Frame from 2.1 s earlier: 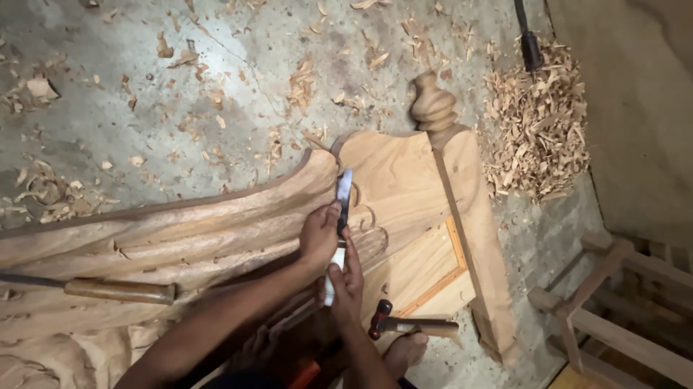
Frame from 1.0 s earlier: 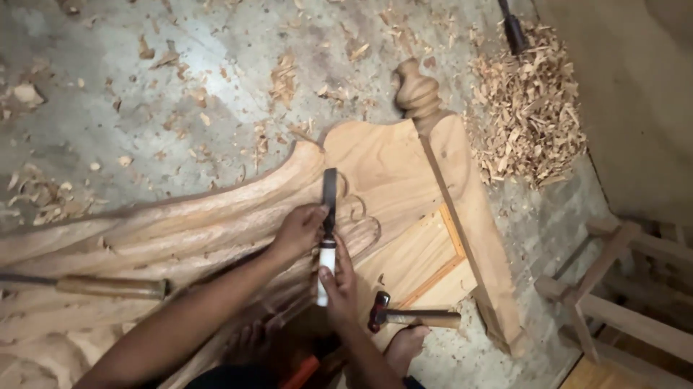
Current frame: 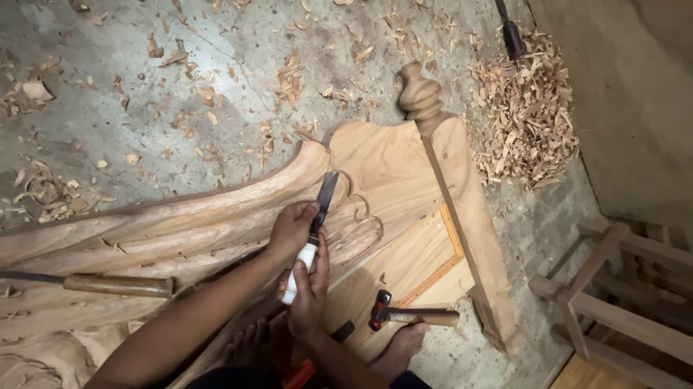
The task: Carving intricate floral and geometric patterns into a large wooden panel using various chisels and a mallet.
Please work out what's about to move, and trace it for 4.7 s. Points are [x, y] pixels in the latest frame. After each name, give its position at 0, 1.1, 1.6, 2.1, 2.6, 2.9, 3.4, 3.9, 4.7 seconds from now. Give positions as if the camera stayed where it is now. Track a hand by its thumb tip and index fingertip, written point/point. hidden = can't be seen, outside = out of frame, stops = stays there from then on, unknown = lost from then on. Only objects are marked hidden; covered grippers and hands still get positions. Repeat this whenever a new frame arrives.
white-handled chisel: [313, 239] [316, 238] [319, 230] [328, 239] [334, 235] [345, 232] [314, 241] [319, 236] [329, 227]
left hand: [315, 205]/[321, 208] [316, 200]/[321, 211] [321, 198]/[324, 207] [324, 197]/[329, 208] [327, 194]/[331, 202] [336, 195]/[341, 202] [311, 208]/[321, 217] [316, 200]/[326, 210] [319, 197]/[328, 200]
right hand: [299, 261]/[321, 231] [310, 268]/[325, 242] [335, 282]/[340, 264] [352, 267]/[349, 248] [363, 276]/[353, 260] [361, 279]/[365, 255] [310, 267]/[322, 239] [314, 259]/[325, 231] [330, 249]/[334, 223]

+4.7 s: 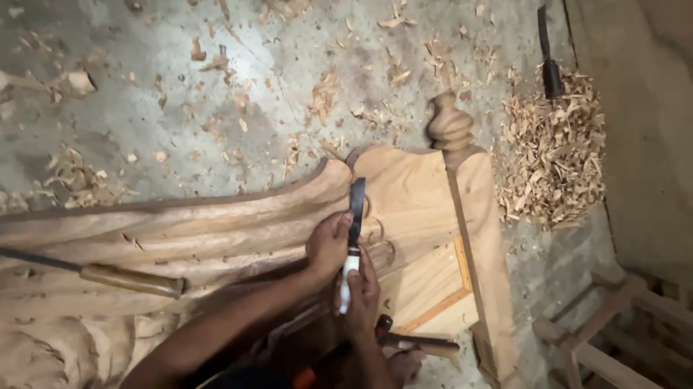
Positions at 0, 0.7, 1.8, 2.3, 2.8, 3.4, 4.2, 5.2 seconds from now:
white-handled chisel: [353, 246] [368, 228] [349, 236] [350, 243] [354, 237] [353, 241] [356, 234] [352, 218]
left hand: [348, 215]/[354, 219] [344, 201]/[352, 203] [345, 201]/[353, 207] [350, 215]/[358, 227] [348, 206]/[359, 218] [349, 211]/[359, 223] [348, 207]/[358, 218] [342, 199]/[357, 207]
right hand: [354, 269]/[359, 243] [378, 251]/[376, 224] [351, 255]/[357, 227] [349, 265]/[359, 240] [354, 257]/[364, 228] [353, 260]/[361, 235] [359, 256]/[363, 228] [424, 282]/[419, 256]

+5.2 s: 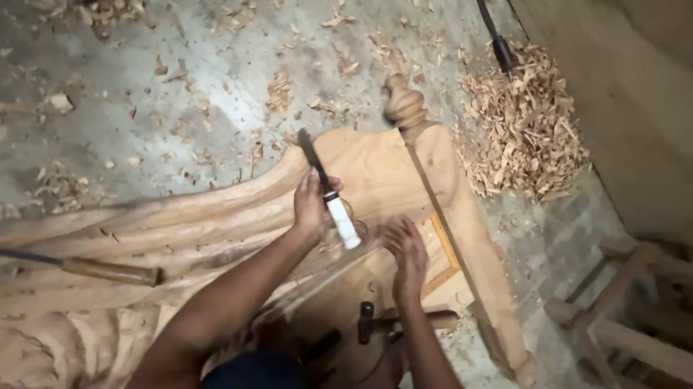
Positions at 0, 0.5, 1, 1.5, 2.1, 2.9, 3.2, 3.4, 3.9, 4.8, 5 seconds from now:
white-handled chisel: [328, 191] [338, 211] [340, 208] [343, 201] [356, 232] [308, 246] [307, 245] [311, 243] [316, 246] [325, 240] [320, 212]
left hand: [315, 174]/[332, 181] [328, 190]/[344, 201] [328, 187]/[343, 195] [324, 185]/[339, 194] [339, 211]/[343, 209] [323, 217]/[311, 215] [323, 216]/[309, 216] [326, 209]/[311, 214] [328, 214]/[311, 217] [328, 207]/[315, 215] [317, 188]/[314, 201]
right hand: [393, 235]/[391, 216] [341, 236]/[349, 208] [344, 229]/[347, 199] [390, 224]/[382, 206] [351, 256]/[350, 235] [293, 272]/[315, 248] [290, 272]/[312, 247] [295, 267]/[316, 243] [305, 274]/[322, 248] [318, 272]/[330, 242] [318, 250]/[330, 219]

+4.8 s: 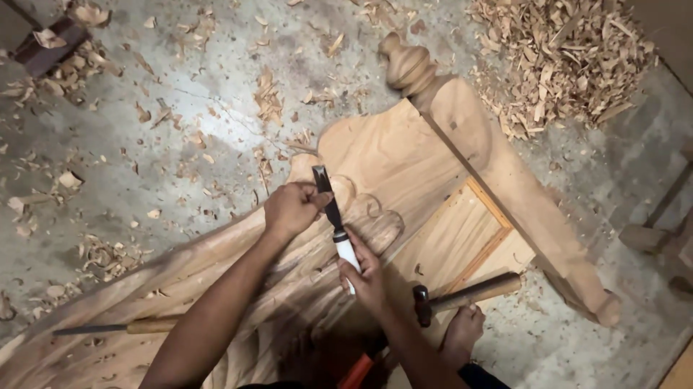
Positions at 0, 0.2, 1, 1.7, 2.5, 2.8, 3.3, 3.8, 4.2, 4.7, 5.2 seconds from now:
white-handled chisel: [338, 229] [324, 202] [318, 205] [338, 227] [333, 218] [333, 220] [307, 203] [383, 204] [383, 209] [402, 142] [397, 128]
left hand: [330, 195]/[320, 206] [312, 180]/[314, 194] [300, 179]/[305, 186] [342, 200]/[320, 216] [334, 196]/[320, 218] [334, 197]/[322, 220] [299, 186]/[307, 199] [304, 209]/[310, 190] [306, 209]/[310, 190] [331, 243]/[337, 233] [333, 249]/[340, 242]
right hand: [340, 262]/[345, 228] [333, 241]/[337, 206] [330, 237]/[333, 203] [349, 247]/[350, 222] [344, 244]/[346, 216] [343, 244]/[345, 216] [328, 226]/[321, 196] [380, 238]/[380, 211] [376, 242]/[380, 220] [395, 175]/[400, 158] [385, 161]/[392, 144]

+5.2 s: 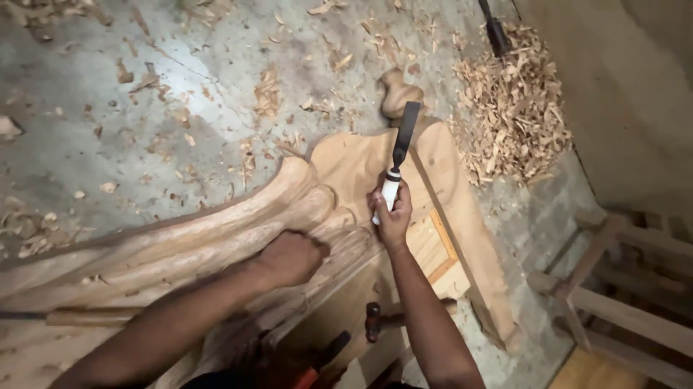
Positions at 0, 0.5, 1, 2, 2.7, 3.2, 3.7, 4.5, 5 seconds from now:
white-handled chisel: [395, 168] [388, 157] [380, 164] [382, 158] [388, 155] [405, 267] [377, 287] [377, 284] [374, 297]
orange-handled wide chisel: [316, 367] [316, 367] [316, 367] outside outside outside stops
left hand: [310, 264]/[317, 259] [244, 320]/[252, 301] outside outside/[267, 373] outside [346, 266]/[341, 248] [377, 271]/[365, 278] [374, 261]/[370, 272] [372, 271]/[366, 284]
right hand: [377, 193]/[387, 180] [384, 189]/[393, 167] [378, 197]/[378, 180] [379, 190]/[382, 173] [380, 188]/[384, 171] [404, 292]/[405, 263] [381, 304]/[379, 275] [380, 303]/[377, 270] [376, 314]/[374, 282]

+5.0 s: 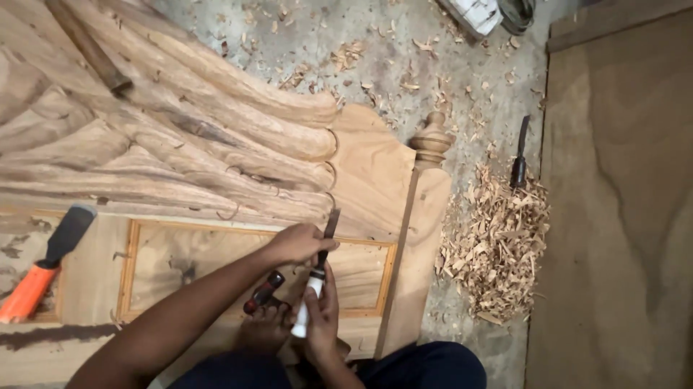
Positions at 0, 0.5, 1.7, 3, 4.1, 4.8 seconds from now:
white-handled chisel: [318, 271] [319, 268] [344, 258] [344, 254] [330, 233] [337, 250]
left hand: [337, 241]/[320, 255] [340, 238]/[323, 251] [350, 229]/[336, 247] [348, 224]/[334, 245] [325, 209]/[326, 226] [344, 221]/[330, 236]
right hand: [309, 289]/[325, 263] [309, 282]/[327, 258] [340, 276]/[347, 248] [345, 268]/[349, 244] [336, 251]/[330, 224] [336, 263]/[339, 236]

